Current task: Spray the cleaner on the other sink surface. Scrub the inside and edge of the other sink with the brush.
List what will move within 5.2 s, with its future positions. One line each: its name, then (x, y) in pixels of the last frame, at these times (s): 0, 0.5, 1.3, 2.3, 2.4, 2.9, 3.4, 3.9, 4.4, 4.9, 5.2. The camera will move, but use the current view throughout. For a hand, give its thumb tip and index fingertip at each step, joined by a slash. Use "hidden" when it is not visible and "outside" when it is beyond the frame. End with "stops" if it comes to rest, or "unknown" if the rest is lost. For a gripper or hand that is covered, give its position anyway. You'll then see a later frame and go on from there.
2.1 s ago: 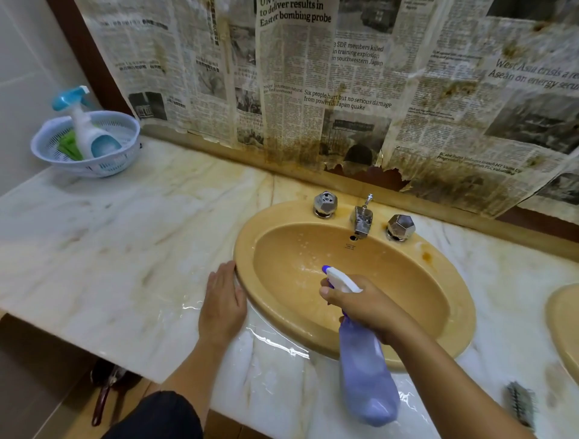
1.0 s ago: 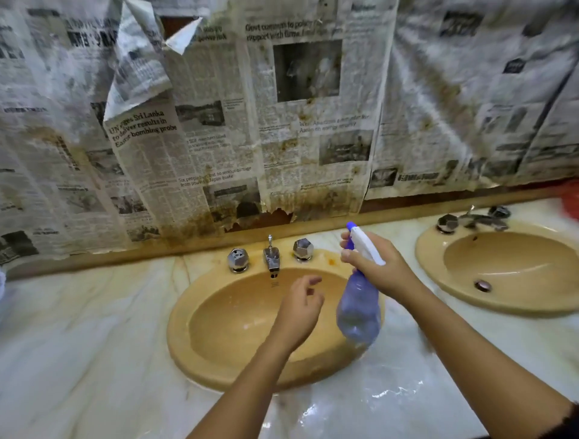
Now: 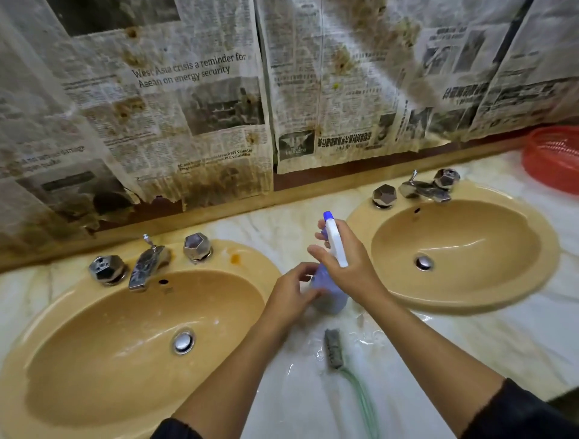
light green scrub brush: (347, 373) (347, 373) (346, 374) (118, 368) (132, 354) (143, 300) (173, 310) (170, 304) (166, 296) (164, 293) (168, 303)
left hand: (322, 288)/(322, 270) (327, 291)/(323, 273) (283, 358)/(289, 336) outside outside outside stops
right hand: (312, 247)/(318, 226) (327, 257)/(327, 236) (342, 384)/(347, 371) (137, 362)/(139, 378) (144, 355)/(141, 360) (157, 308)/(146, 298) (183, 311)/(180, 304) (182, 309)/(173, 298) (181, 303)/(170, 290) (180, 302)/(168, 289) (182, 311)/(171, 300)

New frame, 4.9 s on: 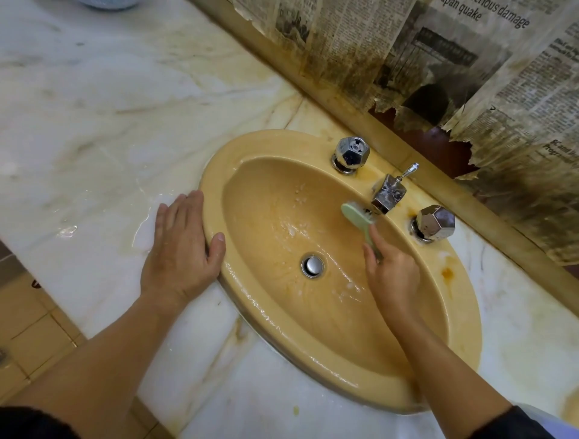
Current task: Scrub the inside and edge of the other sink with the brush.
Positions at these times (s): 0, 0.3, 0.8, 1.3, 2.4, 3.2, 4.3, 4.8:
light green scrub brush: (364, 224) (352, 234) (322, 254) (349, 218) (336, 217) (325, 212) (312, 211) (300, 212)
right hand: (366, 247)/(369, 225) (355, 252)/(356, 233) (333, 257)/(326, 251) (355, 238)/(354, 222) (342, 234)/(341, 217) (336, 224)/(335, 208) (319, 216)/(318, 200) (307, 218)/(307, 201)

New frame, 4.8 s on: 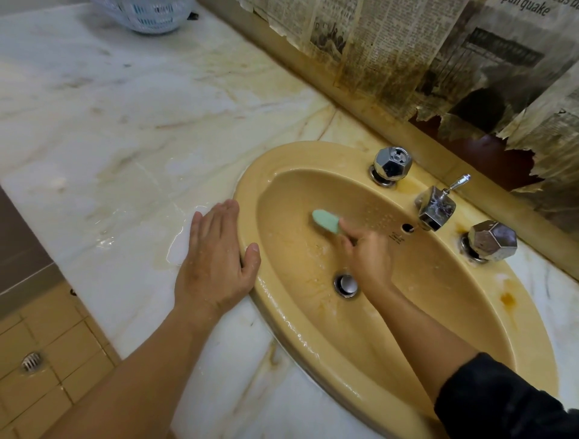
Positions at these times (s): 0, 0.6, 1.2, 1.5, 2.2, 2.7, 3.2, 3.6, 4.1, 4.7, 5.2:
light green scrub brush: (335, 226) (339, 263) (341, 248) (325, 238) (328, 209) (310, 204) (294, 208) (330, 207) (290, 209) (284, 237) (280, 236)
right hand: (342, 233)/(342, 215) (349, 269)/(346, 257) (344, 255)/(346, 243) (326, 246)/(330, 233) (326, 219)/(332, 205) (311, 212)/(317, 196) (296, 217)/(300, 200) (327, 217)/(335, 202) (293, 217)/(296, 203) (289, 244)/(288, 231) (284, 242)/(278, 233)

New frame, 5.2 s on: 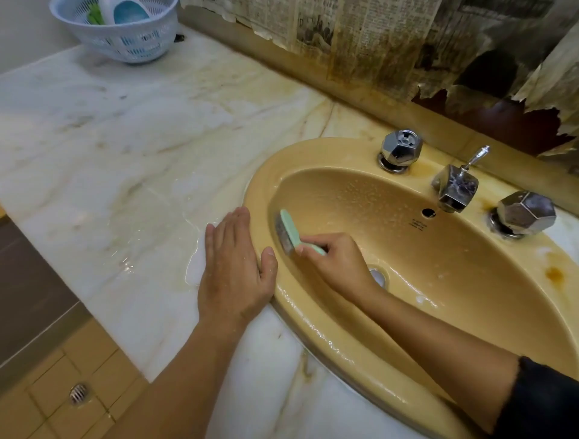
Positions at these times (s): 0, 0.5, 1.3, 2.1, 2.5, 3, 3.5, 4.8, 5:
light green scrub brush: (296, 241) (318, 268) (332, 257) (360, 251) (350, 278) (357, 266) (359, 287) (364, 284) (354, 303)
right hand: (300, 247)/(293, 238) (324, 275)/(316, 266) (338, 261)/(334, 247) (366, 253)/(364, 242) (356, 281)/(349, 267) (365, 268)/(361, 254) (371, 294)/(362, 286) (377, 291)/(369, 288) (368, 308)/(358, 303)

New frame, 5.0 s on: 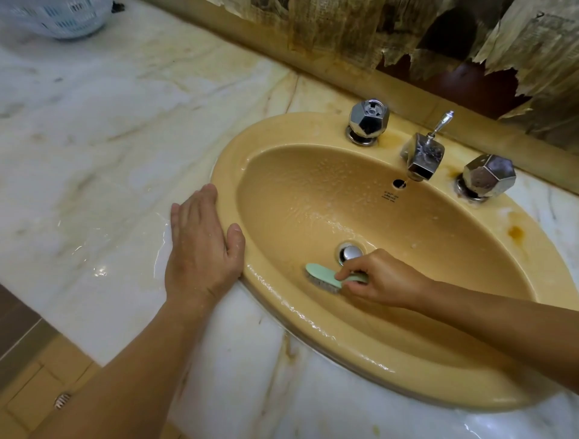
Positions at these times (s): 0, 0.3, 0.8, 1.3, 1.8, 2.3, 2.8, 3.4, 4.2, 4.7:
light green scrub brush: (334, 280) (320, 280) (299, 264) (319, 285) (293, 264) (350, 306) (338, 300) (355, 310) (362, 308) (339, 289)
left hand: (230, 225)/(210, 192) (231, 225)/(210, 191) (230, 223)/(211, 188) (231, 224)/(212, 189) (231, 225)/(210, 188) (230, 222)/(211, 188) (259, 277)/(225, 236) (262, 274)/(229, 234) stops
right hand: (347, 283)/(338, 279) (329, 284)/(323, 282) (309, 272)/(305, 270) (326, 285)/(320, 283) (304, 268)/(300, 265) (358, 307)/(354, 306) (357, 302)/(351, 302) (370, 311)/(366, 314) (369, 305)/(367, 307) (350, 293)/(347, 293)

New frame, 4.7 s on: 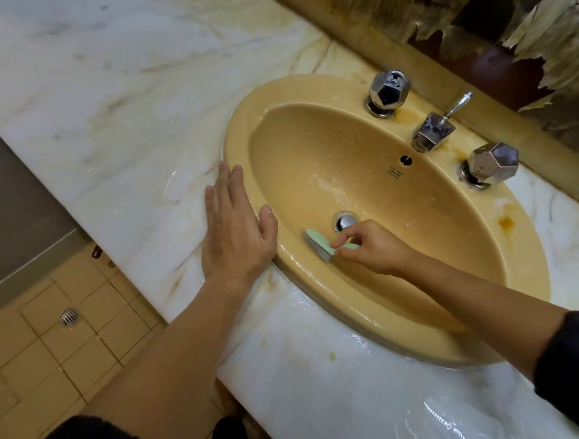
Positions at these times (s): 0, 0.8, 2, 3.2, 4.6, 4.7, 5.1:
light green scrub brush: (328, 246) (355, 251) (349, 262) (408, 303) (402, 295) (410, 285) (376, 277)
left hand: (261, 204)/(235, 169) (261, 204)/(235, 168) (261, 204)/(235, 167) (295, 249)/(267, 202) stops
right hand: (338, 251)/(334, 251) (366, 256)/(359, 253) (362, 268)/(355, 266) (417, 305)/(409, 302) (415, 293)/(406, 293) (420, 283)/(410, 280) (391, 279)/(381, 276)

